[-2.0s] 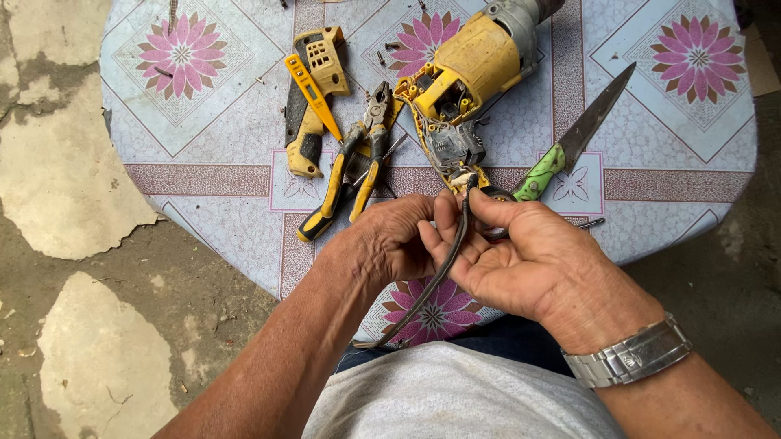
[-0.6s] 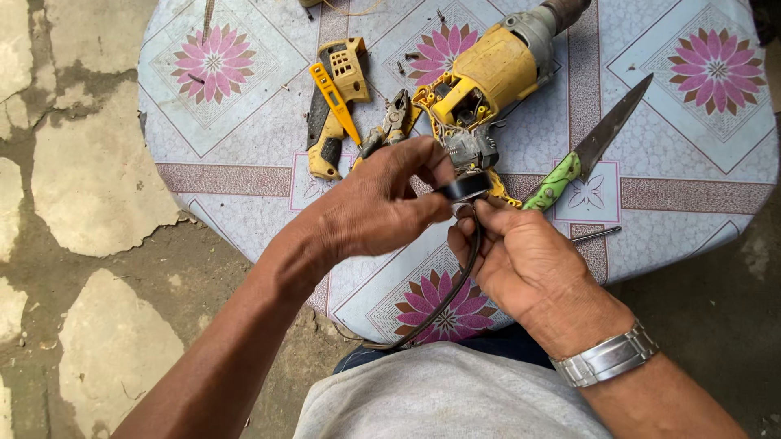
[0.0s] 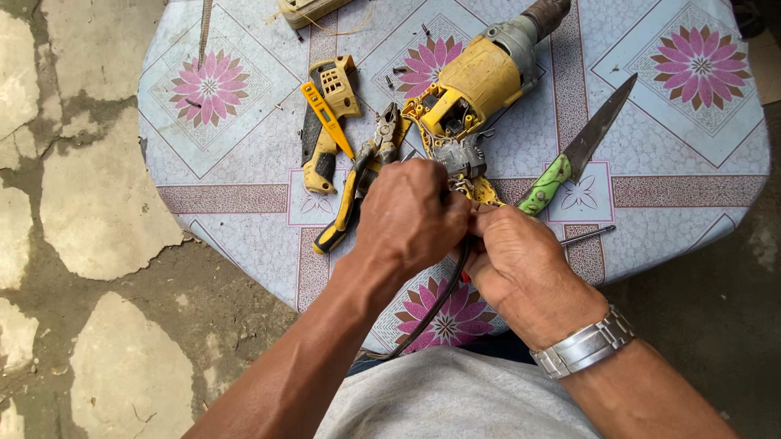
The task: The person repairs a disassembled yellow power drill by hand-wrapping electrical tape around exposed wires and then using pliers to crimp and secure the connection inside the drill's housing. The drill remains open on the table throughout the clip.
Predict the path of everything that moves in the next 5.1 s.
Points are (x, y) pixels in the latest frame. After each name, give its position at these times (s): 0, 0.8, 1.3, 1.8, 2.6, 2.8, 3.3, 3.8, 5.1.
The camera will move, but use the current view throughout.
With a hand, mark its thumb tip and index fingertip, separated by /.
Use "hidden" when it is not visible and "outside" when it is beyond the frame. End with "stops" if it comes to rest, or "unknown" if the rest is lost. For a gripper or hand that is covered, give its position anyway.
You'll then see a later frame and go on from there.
yellow power drill: (478, 83) (484, 76) (497, 62) (504, 57) (505, 69) (496, 60) (487, 52) (492, 79) (490, 80)
black power cord: (444, 296) (438, 290) (435, 287) (439, 277) (436, 276) (430, 274) (441, 288) (448, 280) (451, 218)
left hand: (458, 197)/(439, 212) (460, 197)/(445, 204) (467, 195)/(445, 203) (465, 180)/(445, 191) (396, 113)/(392, 127) (406, 159)/(398, 163) (352, 143)/(343, 132) (420, 209)/(426, 202) (418, 195)/(413, 192)
right hand: (472, 215)/(460, 201) (475, 180)/(464, 184) (477, 181)/(467, 188) (480, 173)/(472, 178) (462, 182)/(462, 194) (459, 183)/(457, 194) (461, 186)/(473, 209) (450, 211)/(453, 215) (479, 159)/(463, 173)

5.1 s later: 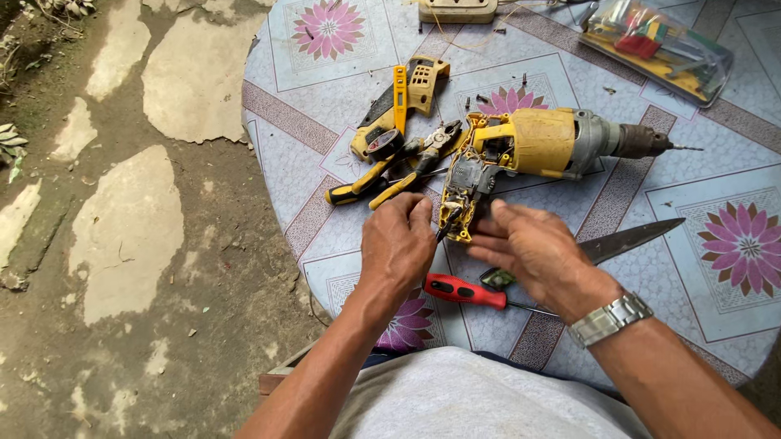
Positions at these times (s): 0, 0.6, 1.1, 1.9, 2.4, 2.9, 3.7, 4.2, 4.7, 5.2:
yellow power drill: (537, 141) (520, 145) (514, 149) (510, 152) (503, 152) stops
black power cord: (442, 232) (387, 278) (338, 318) hidden hidden hidden hidden hidden hidden hidden
left hand: (427, 197)/(427, 197) (434, 182)/(428, 173) (456, 202)/(426, 165) (448, 188)/(423, 184) (457, 200)/(428, 162) (447, 170)/(419, 158) (440, 163)/(425, 167) stops
right hand: (497, 204)/(482, 212) (477, 185)/(472, 184) (466, 186)/(453, 183) (476, 185)/(452, 186) (462, 212)/(448, 184) (445, 216)/(428, 205) (442, 204)/(424, 192) (453, 203)/(448, 192) (442, 193)/(430, 181) (446, 194)/(432, 182)

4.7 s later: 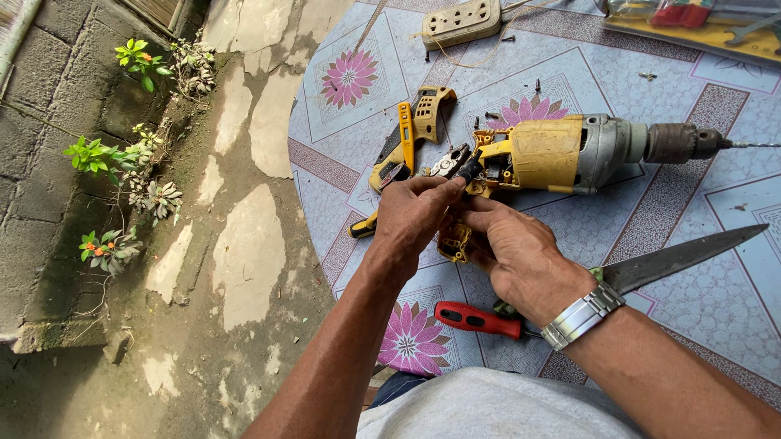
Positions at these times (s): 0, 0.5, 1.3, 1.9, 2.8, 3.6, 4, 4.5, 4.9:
yellow power drill: (542, 154) (541, 155) (543, 154) (549, 132) (521, 155) (564, 135) (551, 168) (554, 164) (553, 156)
black power cord: hidden hidden hidden hidden (413, 242) (415, 171) (427, 99) (416, 108) (395, 126)
left hand: (461, 184)/(455, 190) (462, 185)/(451, 188) (461, 184)/(450, 186) (466, 180)/(447, 180) (468, 163)/(436, 139) (406, 189)/(420, 190) (404, 122)/(409, 125) (404, 131)/(413, 130) (378, 174)/(381, 172)
right hand: (469, 214)/(460, 201) (473, 216)/(462, 201) (489, 224)/(486, 222) (472, 191)/(469, 157) (474, 198)/(462, 166) (464, 187)/(445, 158) (454, 159)/(445, 104) (448, 136)/(445, 104) (455, 122)/(452, 96)

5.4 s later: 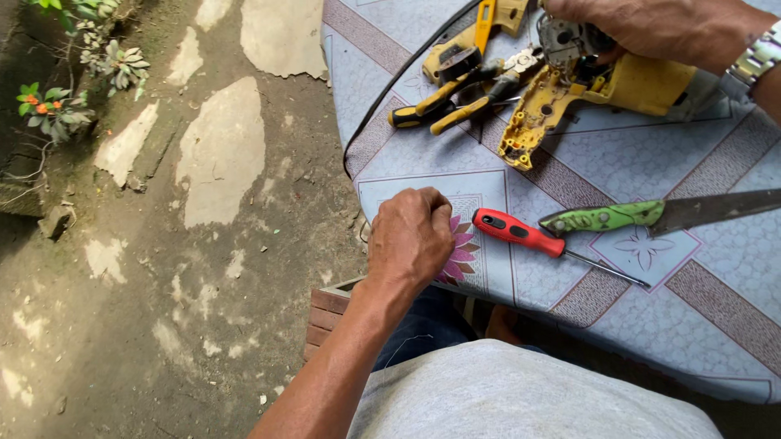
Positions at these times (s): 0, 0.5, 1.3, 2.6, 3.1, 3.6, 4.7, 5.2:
yellow-handled paintbrush: hidden hidden (503, 95) (515, 79) (488, 76) (468, 94) (541, 96) (554, 82)
left hand: (444, 206)/(446, 210) (460, 117)/(455, 120) (470, 87)/(444, 52) (499, 85)/(491, 77) (490, 69)/(485, 73) (465, 77)/(471, 79) (559, 108)/(554, 109) (566, 82)/(550, 76)
right hand: (552, 10)/(570, 24) outside/(569, 15) (557, 6)/outside outside outside outside outside outside

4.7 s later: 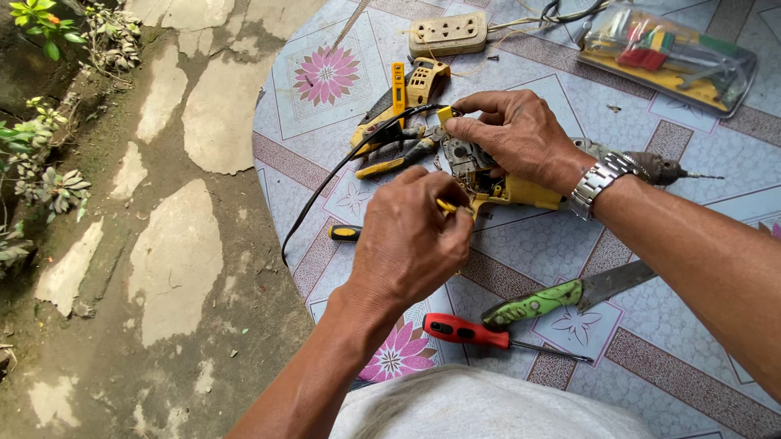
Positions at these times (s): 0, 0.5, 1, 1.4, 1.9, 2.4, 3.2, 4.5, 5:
yellow power drill: (531, 190) (528, 191) (521, 191) (518, 188) (517, 190) (522, 193) (521, 192) (514, 190) (514, 189)
yellow-handled paintbrush: (448, 207) (456, 197) (459, 196) (442, 179) (441, 163) (472, 192) (442, 162) (430, 232) (437, 194)
left hand: (463, 218)/(461, 216) (465, 198)/(452, 192) (463, 199)/(445, 206) (444, 190)/(425, 205) (454, 174)/(436, 179) (476, 191)/(467, 196) (461, 161)/(453, 178) (442, 172)/(433, 190) (453, 175)/(449, 178)

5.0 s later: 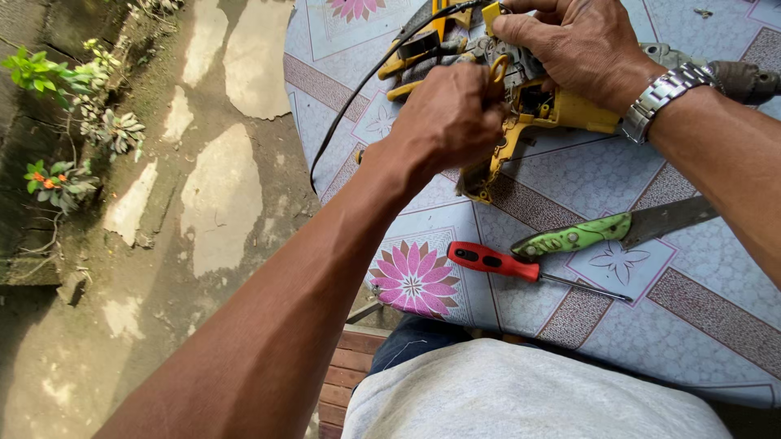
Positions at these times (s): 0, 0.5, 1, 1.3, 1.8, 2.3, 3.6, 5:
yellow power drill: (582, 112) (590, 115) (589, 110) (591, 112) (594, 113) (591, 108) (597, 107) (597, 110)
yellow-handled paintbrush: (486, 122) (443, 169) (458, 156) (446, 154) (447, 152) (465, 145) (450, 132) (485, 111)
left hand: (506, 97)/(500, 103) (469, 161)/(467, 183) (462, 156)/(457, 175) (464, 154)/(458, 172) (468, 151)/(460, 164) (476, 154)/(469, 158) (453, 136)/(451, 154) (483, 121)/(484, 122)
right hand: (505, 30)/(507, 21) (511, 30)/(511, 22) (506, 29)/(510, 18) (504, 28)/(508, 15) (500, 32)/(505, 10) (508, 27)/(511, 15) (511, 23)/(518, 5) (514, 26)/(519, 15)

